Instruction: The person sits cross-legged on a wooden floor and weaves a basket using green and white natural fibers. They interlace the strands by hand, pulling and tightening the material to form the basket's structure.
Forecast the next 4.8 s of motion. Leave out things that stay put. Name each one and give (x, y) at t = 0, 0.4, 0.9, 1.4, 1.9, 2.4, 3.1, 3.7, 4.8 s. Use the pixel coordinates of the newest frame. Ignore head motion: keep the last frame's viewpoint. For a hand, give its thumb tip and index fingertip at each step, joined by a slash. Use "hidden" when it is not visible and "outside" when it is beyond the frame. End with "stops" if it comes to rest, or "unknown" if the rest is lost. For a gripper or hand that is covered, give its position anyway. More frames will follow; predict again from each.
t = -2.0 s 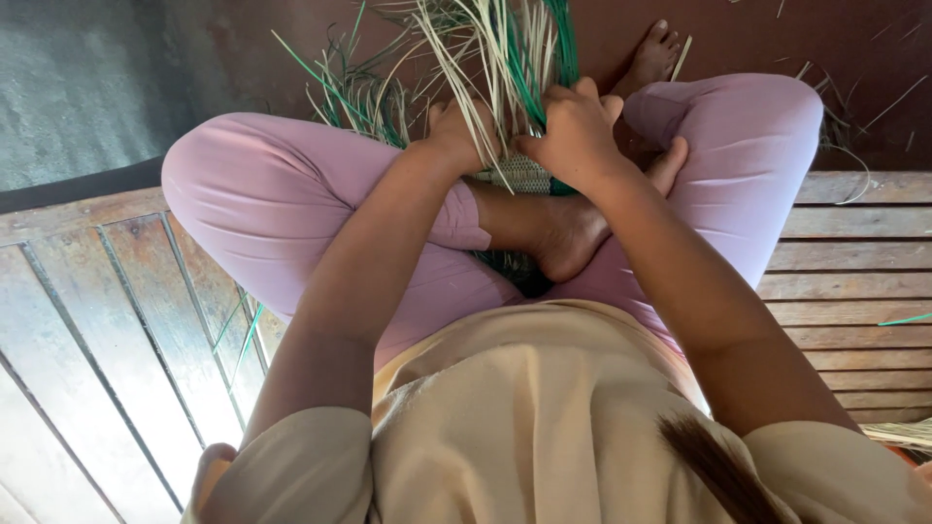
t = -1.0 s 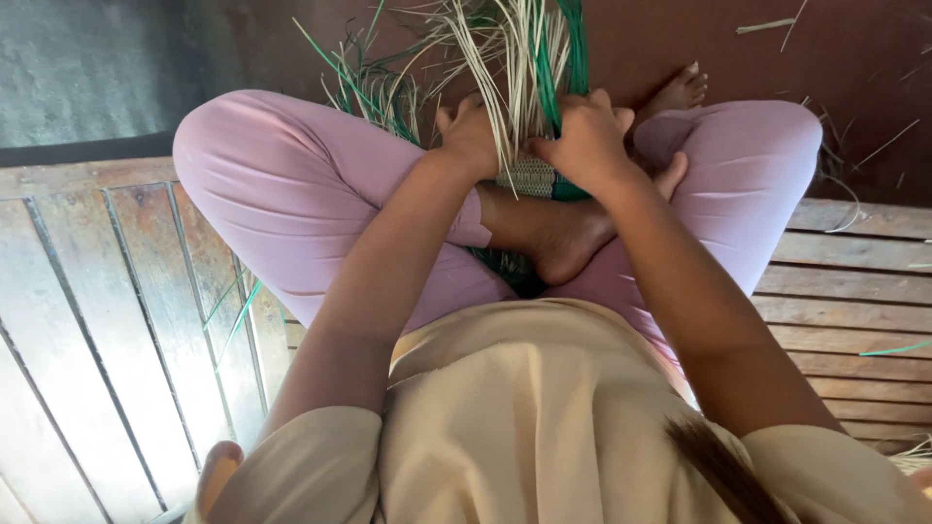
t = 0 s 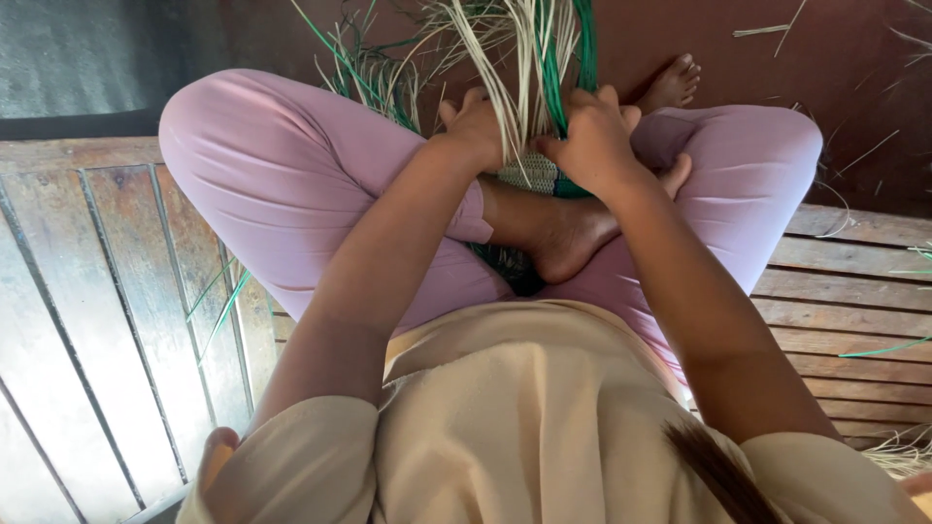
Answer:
left hand: (530, 146)/(523, 124) (523, 142)/(529, 125) (523, 141)/(522, 131) (531, 153)/(535, 109) (543, 149)/(536, 113) (525, 142)/(534, 123) (535, 149)/(530, 146) (532, 145)/(524, 155) (542, 148)/(525, 155)
right hand: (535, 144)/(566, 129) (538, 105)/(572, 104) (535, 145)/(563, 136) (535, 87)/(559, 86) (541, 165)/(569, 147) (552, 138)/(567, 121) (551, 176)/(565, 163) (550, 146)/(580, 135) (551, 161)/(584, 150)

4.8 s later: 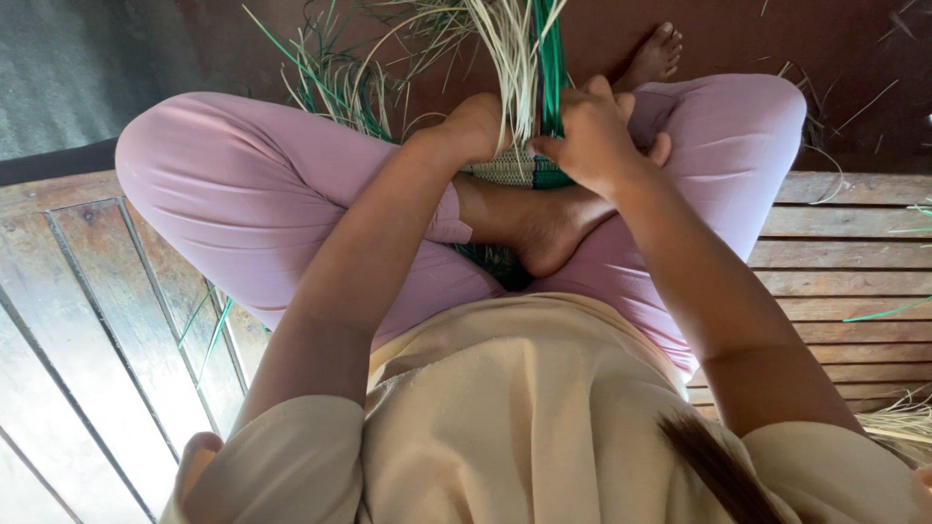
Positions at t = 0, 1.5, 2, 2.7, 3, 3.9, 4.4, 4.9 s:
left hand: (519, 134)/(503, 142) (522, 136)/(518, 133) (516, 145)/(508, 151) (502, 144)/(501, 150) (535, 152)/(522, 142) (507, 135)/(502, 148) (524, 139)/(518, 146) (522, 142)/(508, 152)
right hand: (528, 147)/(560, 132) (529, 135)/(578, 128) (541, 126)/(558, 109) (540, 155)/(558, 143) (535, 85)/(571, 84) (536, 147)/(579, 146) (558, 164)/(576, 128) (546, 168)/(570, 151)

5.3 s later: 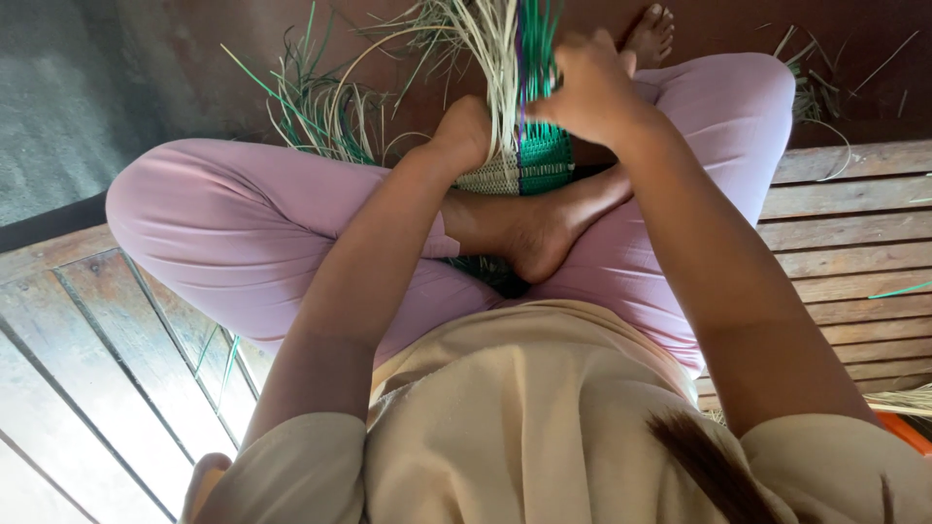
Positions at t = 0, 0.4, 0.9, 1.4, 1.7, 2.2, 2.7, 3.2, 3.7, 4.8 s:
left hand: (474, 139)/(471, 148) (508, 126)/(503, 131) (484, 128)/(478, 145) (508, 149)/(502, 154) (498, 145)/(494, 155) (503, 140)/(496, 151) (502, 138)/(495, 148) (498, 141)/(491, 149) (494, 143)/(486, 151) (506, 141)/(501, 147)
right hand: (519, 108)/(558, 96) (525, 122)/(566, 115) (531, 133)/(567, 129) (530, 130)/(569, 121) (531, 126)/(568, 119) (536, 71)/(570, 81) (537, 136)/(562, 129) (517, 74)/(547, 71) (533, 135)/(556, 127) (541, 162)/(569, 154)

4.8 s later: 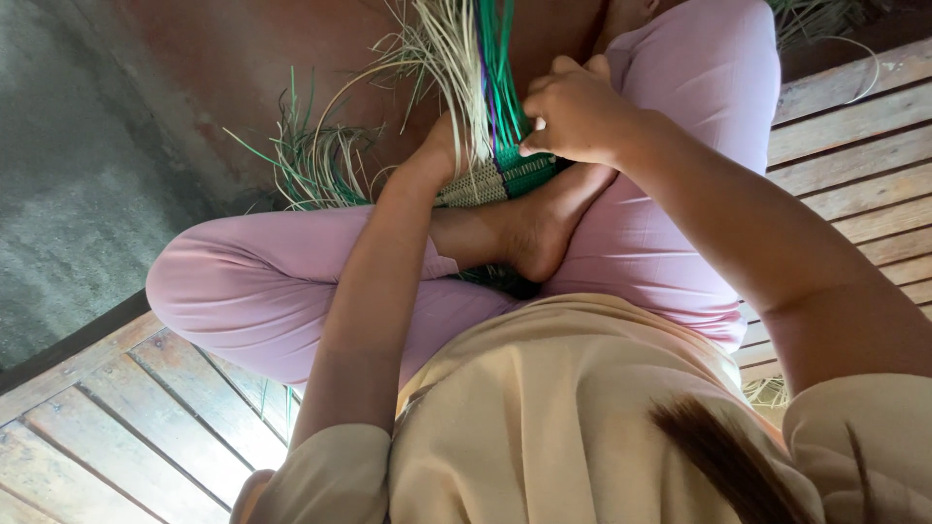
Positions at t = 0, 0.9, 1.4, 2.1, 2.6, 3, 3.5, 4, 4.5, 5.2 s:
left hand: (489, 141)/(486, 147) (492, 136)/(489, 140) (496, 136)/(492, 138) (496, 133)/(494, 133) (492, 132)/(492, 128) (496, 131)/(496, 126) (505, 126)/(506, 120) (508, 125)/(510, 115) (506, 105)/(507, 92) (500, 63)/(501, 45)
right hand: (519, 156)/(548, 140) (524, 156)/(547, 140) (511, 123)/(530, 107) (509, 70)/(511, 63) (514, 121)/(534, 111) (516, 128)/(542, 115) (514, 118)/(528, 108) (520, 83)/(528, 87) (453, 140)/(475, 25) (479, 130)/(512, 48)

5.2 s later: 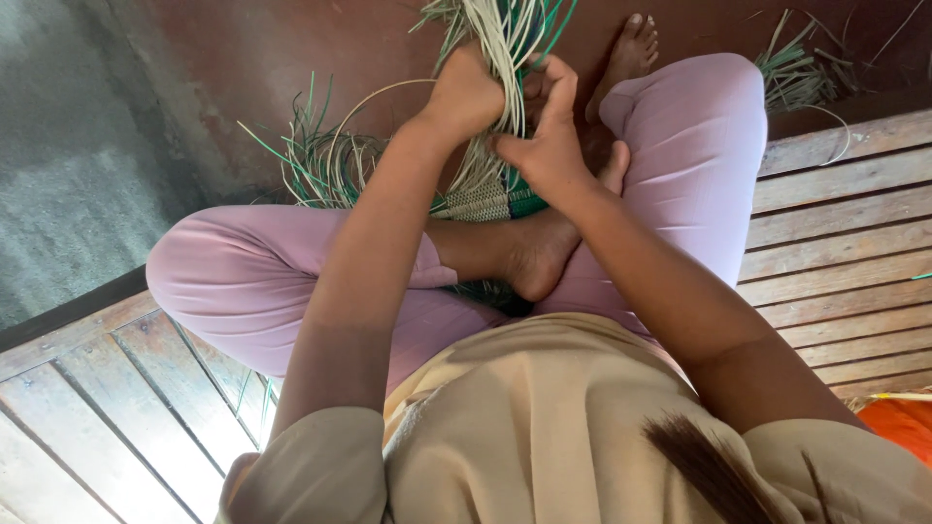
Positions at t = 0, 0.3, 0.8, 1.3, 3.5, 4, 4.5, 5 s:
partly woven green and white fiber basket: (499, 183) (499, 189) (495, 186) (492, 189) (482, 185) (491, 160) (509, 123) (493, 121)
left hand: (516, 78)/(518, 62) (500, 76)/(506, 65) (501, 76)/(509, 56) (453, 32)/(437, 54) (643, 256)/(573, 107) (653, 239)/(655, 226) (715, 318)/(713, 317) (711, 332)/(700, 319)
right hand: (491, 136)/(531, 62) (513, 120)/(537, 80) (517, 124)/(509, 95) (579, 50)/(550, 25) (594, 55)/(601, 42) unknown

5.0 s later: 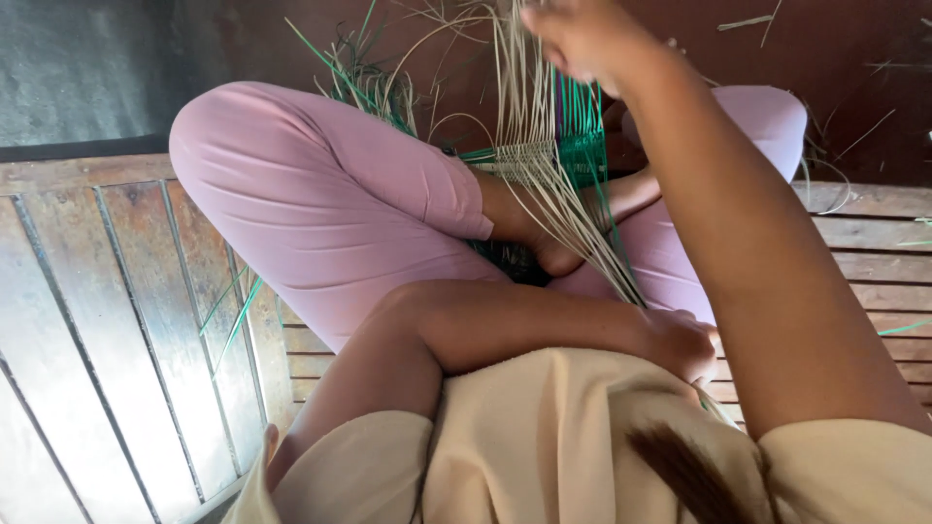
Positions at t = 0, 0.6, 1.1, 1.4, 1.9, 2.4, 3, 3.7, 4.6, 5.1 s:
partly woven green and white fiber basket: (550, 159) (553, 174) (551, 177) (548, 175) (530, 175) (518, 184) (514, 181) (518, 196) (490, 199) (483, 201)
left hand: (694, 394)/(682, 379) (605, 234)/(631, 231) (487, 46)/(460, 11) (617, 224)/(626, 176) (588, 251)/(601, 231) (492, 133)/(483, 115) (445, 177)/(438, 180) (509, 162)/(466, 131) (517, 156)/(502, 163) (511, 149)/(491, 161)
right hand: (537, 19)/(539, 34) (627, 119)/(624, 102) (553, 272)/(588, 195) (604, 285)/(589, 244) (573, 100)/(578, 101) (558, 108)/(552, 117) (556, 118)/(559, 130) (549, 105)/(548, 112) (541, 159)/(528, 167) (526, 155)/(523, 168)

